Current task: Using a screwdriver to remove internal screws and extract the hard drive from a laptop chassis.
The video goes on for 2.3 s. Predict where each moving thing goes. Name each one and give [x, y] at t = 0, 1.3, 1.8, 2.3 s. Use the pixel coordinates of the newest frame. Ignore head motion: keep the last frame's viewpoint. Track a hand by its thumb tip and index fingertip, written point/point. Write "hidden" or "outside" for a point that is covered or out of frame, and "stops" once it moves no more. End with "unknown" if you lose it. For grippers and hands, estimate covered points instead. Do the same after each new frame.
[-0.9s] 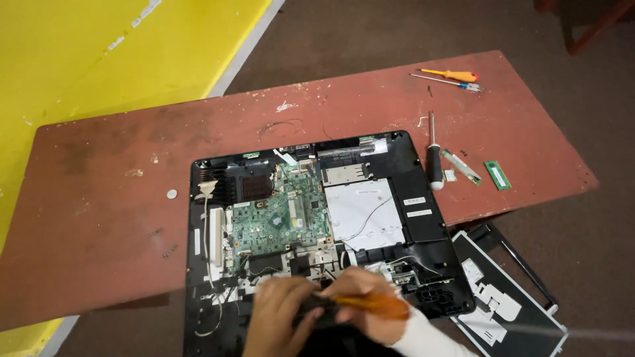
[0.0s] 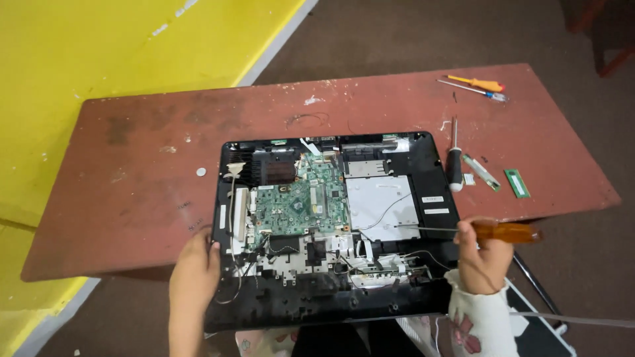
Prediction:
amber-handled screwdriver: [481, 231] [510, 202] [451, 191] [448, 179]
left hand: [214, 245]/[212, 231] [209, 243]/[201, 230] [336, 222]/[332, 205] [362, 231]/[359, 211]
right hand: [463, 221]/[460, 231] [495, 220]/[503, 208] [461, 207]/[469, 185] [446, 207]/[450, 192]

